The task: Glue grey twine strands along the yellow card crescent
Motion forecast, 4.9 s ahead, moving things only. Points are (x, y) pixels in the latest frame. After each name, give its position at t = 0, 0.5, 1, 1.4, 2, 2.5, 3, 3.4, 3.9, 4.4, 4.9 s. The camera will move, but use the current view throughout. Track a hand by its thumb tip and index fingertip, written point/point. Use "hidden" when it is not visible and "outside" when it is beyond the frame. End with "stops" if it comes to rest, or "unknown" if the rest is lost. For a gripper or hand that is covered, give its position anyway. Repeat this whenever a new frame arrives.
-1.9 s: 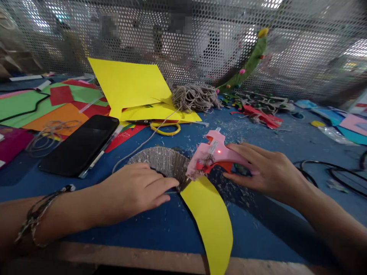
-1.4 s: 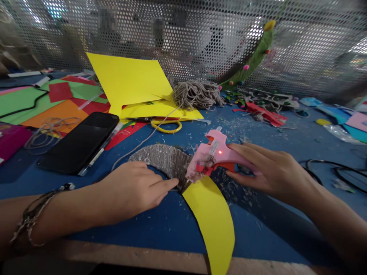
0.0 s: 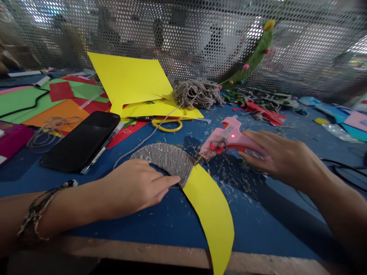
pink hot glue gun: (231, 138) (233, 136) (234, 135) (234, 135) (228, 144) (233, 136) (220, 151) (224, 145) (232, 134) (264, 129) (267, 133)
yellow card crescent partly wrapped in twine: (192, 176) (192, 176) (193, 176) (193, 176) (192, 179) (191, 177) (192, 182) (191, 180) (192, 175) (191, 177) (198, 184)
left hand: (168, 186)/(178, 181) (169, 185)/(179, 181) (168, 186)/(177, 181) (169, 186)/(178, 181) (169, 186)/(178, 182) (170, 187)/(178, 181) (169, 187)/(178, 181) (168, 187)/(178, 181) (166, 188)/(179, 181) (164, 193)/(159, 193) (179, 199)/(182, 206)
right hand: (243, 151)/(241, 134) (244, 149)/(242, 132) (244, 147)/(243, 130) (246, 147)/(246, 129) (240, 157)/(240, 138) (243, 150)/(244, 131) (234, 163)/(231, 145) (236, 158)/(232, 141) (243, 146)/(240, 131) (265, 133)/(274, 138) (216, 195)/(191, 196)

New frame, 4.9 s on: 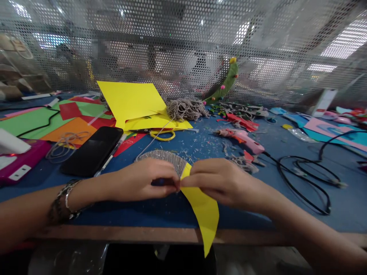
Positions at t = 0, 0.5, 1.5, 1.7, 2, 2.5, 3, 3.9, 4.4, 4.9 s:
grey twine strand: (146, 148) (176, 155) (189, 168) (190, 175) (188, 167) (183, 153) (181, 151) (180, 151) (179, 151) (178, 149)
left hand: (173, 187)/(176, 192) (168, 152)/(174, 154) (167, 201)/(178, 185) (167, 200)/(178, 186) (168, 203)/(180, 186) (167, 208)/(180, 185) (165, 207)/(180, 186) (172, 209)/(184, 176) (169, 211)/(182, 181) (168, 190)/(174, 185)
right hand: (197, 178)/(182, 183) (189, 166)/(188, 169) (196, 179)/(202, 186) (195, 173)/(199, 178) (192, 164)/(194, 167) (191, 157)/(192, 160) (189, 154)/(193, 159) (189, 154)/(194, 157) (190, 154)/(195, 158) (191, 150)/(186, 146)

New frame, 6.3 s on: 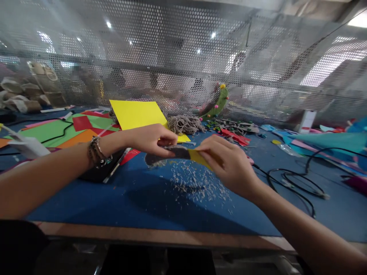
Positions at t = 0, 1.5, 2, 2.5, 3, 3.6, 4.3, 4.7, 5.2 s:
pink hot glue gun: hidden (230, 148) (211, 151) (195, 171) (195, 170) (197, 166) (199, 163) (200, 161) (200, 158)
yellow card crescent partly wrapped in twine: (189, 154) (178, 186) stops
grey twine strand: (181, 142) (165, 154) stops
left hand: (173, 157)/(167, 152) (162, 198)/(171, 192) (162, 197)/(172, 196) stops
right hand: (201, 152)/(196, 155) (227, 150)/(236, 154) (212, 162)/(219, 159) (202, 180)/(198, 167) (204, 177)/(199, 166) (204, 174)/(202, 164) (205, 170)/(203, 161) (204, 169)/(203, 160) (204, 167)/(204, 158)

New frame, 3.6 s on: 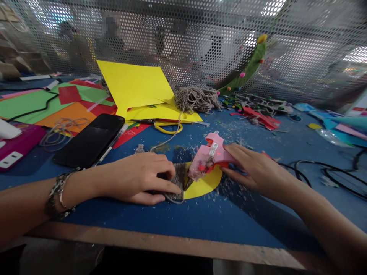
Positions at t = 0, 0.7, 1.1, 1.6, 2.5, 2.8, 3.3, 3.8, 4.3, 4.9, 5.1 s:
pink hot glue gun: (212, 155) (215, 150) (217, 149) (217, 145) (220, 141) (220, 139) (240, 139) (262, 139) stops
grey twine strand: (171, 139) (171, 139) (171, 139) (171, 139) (171, 139) (171, 139) (171, 139) (169, 169) (179, 159) (175, 160) (174, 158)
left hand: (165, 195)/(178, 193) (165, 195)/(178, 193) (164, 195)/(178, 193) (165, 195)/(178, 193) (164, 195)/(179, 193) (165, 195)/(178, 191) (168, 189)/(164, 191) (167, 172)/(175, 175) (166, 173)/(178, 169) (168, 226)/(184, 202) (169, 217)/(182, 202)
right hand: (222, 167)/(220, 152) (224, 162)/(221, 148) (223, 160)/(221, 147) (223, 158)/(223, 144) (223, 154)/(224, 145) (222, 152)/(225, 144) unknown

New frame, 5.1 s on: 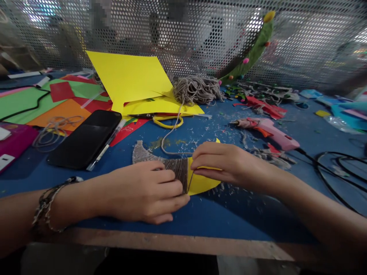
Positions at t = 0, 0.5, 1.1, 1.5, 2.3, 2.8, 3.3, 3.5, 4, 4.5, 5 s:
yellow card crescent partly wrapped in twine: (188, 176) (188, 176) (189, 176) (188, 176) (188, 177) (189, 179) (189, 180) (189, 179) (189, 178) (190, 177) (196, 178)
grey twine strand: (175, 154) (180, 148) (180, 144) (181, 143) (182, 144) (182, 143) (182, 142) (181, 141) (181, 140) (183, 141) (202, 134)
left hand: (172, 216)/(186, 200) (170, 214)/(185, 200) (170, 211)/(187, 201) (170, 211)/(190, 197) (170, 208)/(186, 201) (169, 205)/(186, 203) (170, 187)/(182, 174) (173, 190)/(188, 167) (172, 190)/(189, 176) (175, 195)/(183, 154) (176, 184)/(186, 157)
right hand: (198, 171)/(193, 174) (195, 157)/(197, 161) (192, 154)/(194, 157) (192, 156)/(193, 156) (192, 155)/(199, 157) (193, 154)/(201, 155) (193, 155)/(201, 156) (192, 155)/(201, 156) (194, 152)/(202, 154) (195, 140)/(201, 144) (205, 134)/(210, 137)

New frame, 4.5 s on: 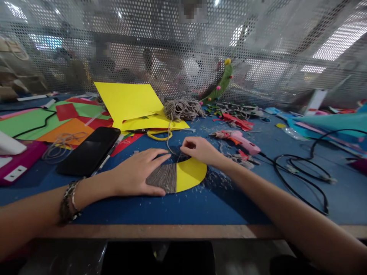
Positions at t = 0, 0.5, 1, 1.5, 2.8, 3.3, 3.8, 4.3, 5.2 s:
pink hot glue gun: (237, 139) (237, 139) (237, 139) (237, 139) (238, 120) (201, 153) (197, 157) stops
yellow card crescent partly wrapped in twine: (177, 177) (181, 177) (183, 164) (181, 172) (179, 174) stops
grey twine strand: (172, 150) (186, 144) (184, 148) (183, 160) (178, 146) (178, 151) stops
left hand: (165, 192)/(172, 159) (166, 182)/(173, 161) (165, 159)/(163, 163) (179, 180)/(175, 166) (175, 157)/(176, 167) (176, 161)/(172, 174) stops
right hand: (181, 148)/(186, 152) (185, 142)/(189, 145) (186, 142)/(187, 143) (178, 150)/(178, 151) (235, 133)/(239, 134) (208, 163)/(207, 150) (208, 166)/(205, 155) (208, 165)/(204, 155) (209, 163)/(205, 152)

